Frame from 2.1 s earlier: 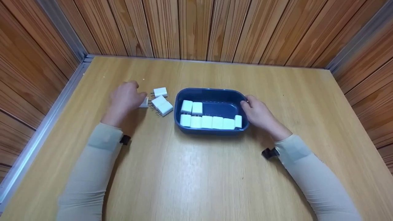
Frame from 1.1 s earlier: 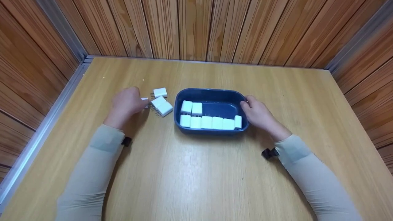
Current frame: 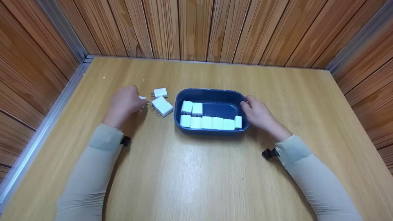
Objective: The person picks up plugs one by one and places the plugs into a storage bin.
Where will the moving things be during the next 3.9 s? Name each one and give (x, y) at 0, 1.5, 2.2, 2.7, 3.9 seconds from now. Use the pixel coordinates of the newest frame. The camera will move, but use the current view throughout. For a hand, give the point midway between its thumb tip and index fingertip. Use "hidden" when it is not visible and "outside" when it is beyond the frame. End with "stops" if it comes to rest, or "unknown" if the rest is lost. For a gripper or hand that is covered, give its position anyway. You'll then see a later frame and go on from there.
white plug adapter: (142, 100) (158, 84) (176, 87) (185, 91) (200, 101)
left hand: (145, 103) (163, 83) (180, 86) (190, 90) (204, 101)

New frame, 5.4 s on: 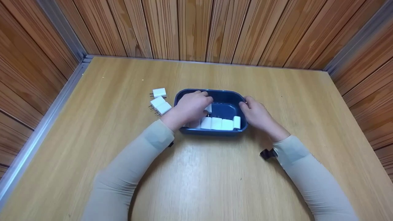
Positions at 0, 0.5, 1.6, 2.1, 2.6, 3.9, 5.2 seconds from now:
left hand: (213, 109) (212, 111) (195, 94) (168, 86) (163, 87) (166, 93) (166, 93)

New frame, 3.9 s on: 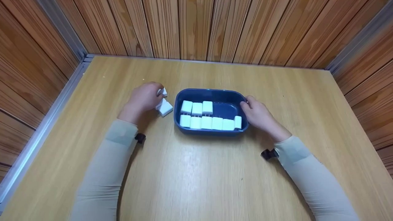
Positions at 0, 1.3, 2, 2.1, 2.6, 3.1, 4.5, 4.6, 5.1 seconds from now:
white plug adapter: (162, 92) (164, 92) (164, 91) (163, 91) (162, 88) (162, 83) (186, 83) (188, 84) (202, 87)
left hand: (167, 93) (167, 92) (167, 91) (166, 91) (165, 87) (166, 82) (190, 83) (193, 84) (206, 90)

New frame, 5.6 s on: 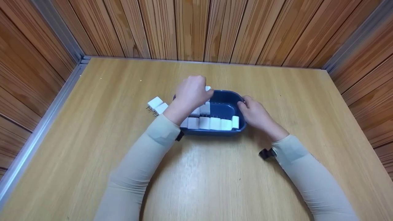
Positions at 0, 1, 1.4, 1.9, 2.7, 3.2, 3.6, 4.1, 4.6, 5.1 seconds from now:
white plug adapter: (208, 90) (219, 99) (221, 101) hidden hidden hidden hidden (215, 109) stops
left hand: (212, 92) (225, 101) (226, 102) (226, 103) (224, 103) (222, 104) (222, 105) (221, 106) (212, 98) (176, 83)

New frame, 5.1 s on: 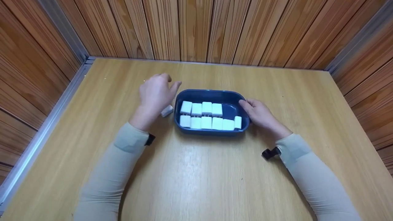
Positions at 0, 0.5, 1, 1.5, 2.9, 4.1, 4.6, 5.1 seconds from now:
white plug adapter: (159, 103) (159, 103) (159, 103) (161, 101) (161, 101) (168, 90) (180, 88) (196, 89)
left hand: (179, 83) (163, 88) (164, 97) (164, 100) (165, 101) (171, 91) (184, 88) (200, 89)

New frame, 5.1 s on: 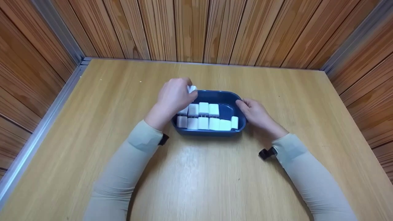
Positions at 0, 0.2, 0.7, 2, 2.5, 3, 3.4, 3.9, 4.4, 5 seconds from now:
white plug adapter: (192, 90) (197, 90) (210, 94) (226, 99) (228, 101) (230, 103) hidden hidden hidden (229, 111)
left hand: (197, 90) (201, 91) (214, 95) (230, 100) (232, 103) (234, 105) (234, 107) (234, 105) (232, 104) (230, 107)

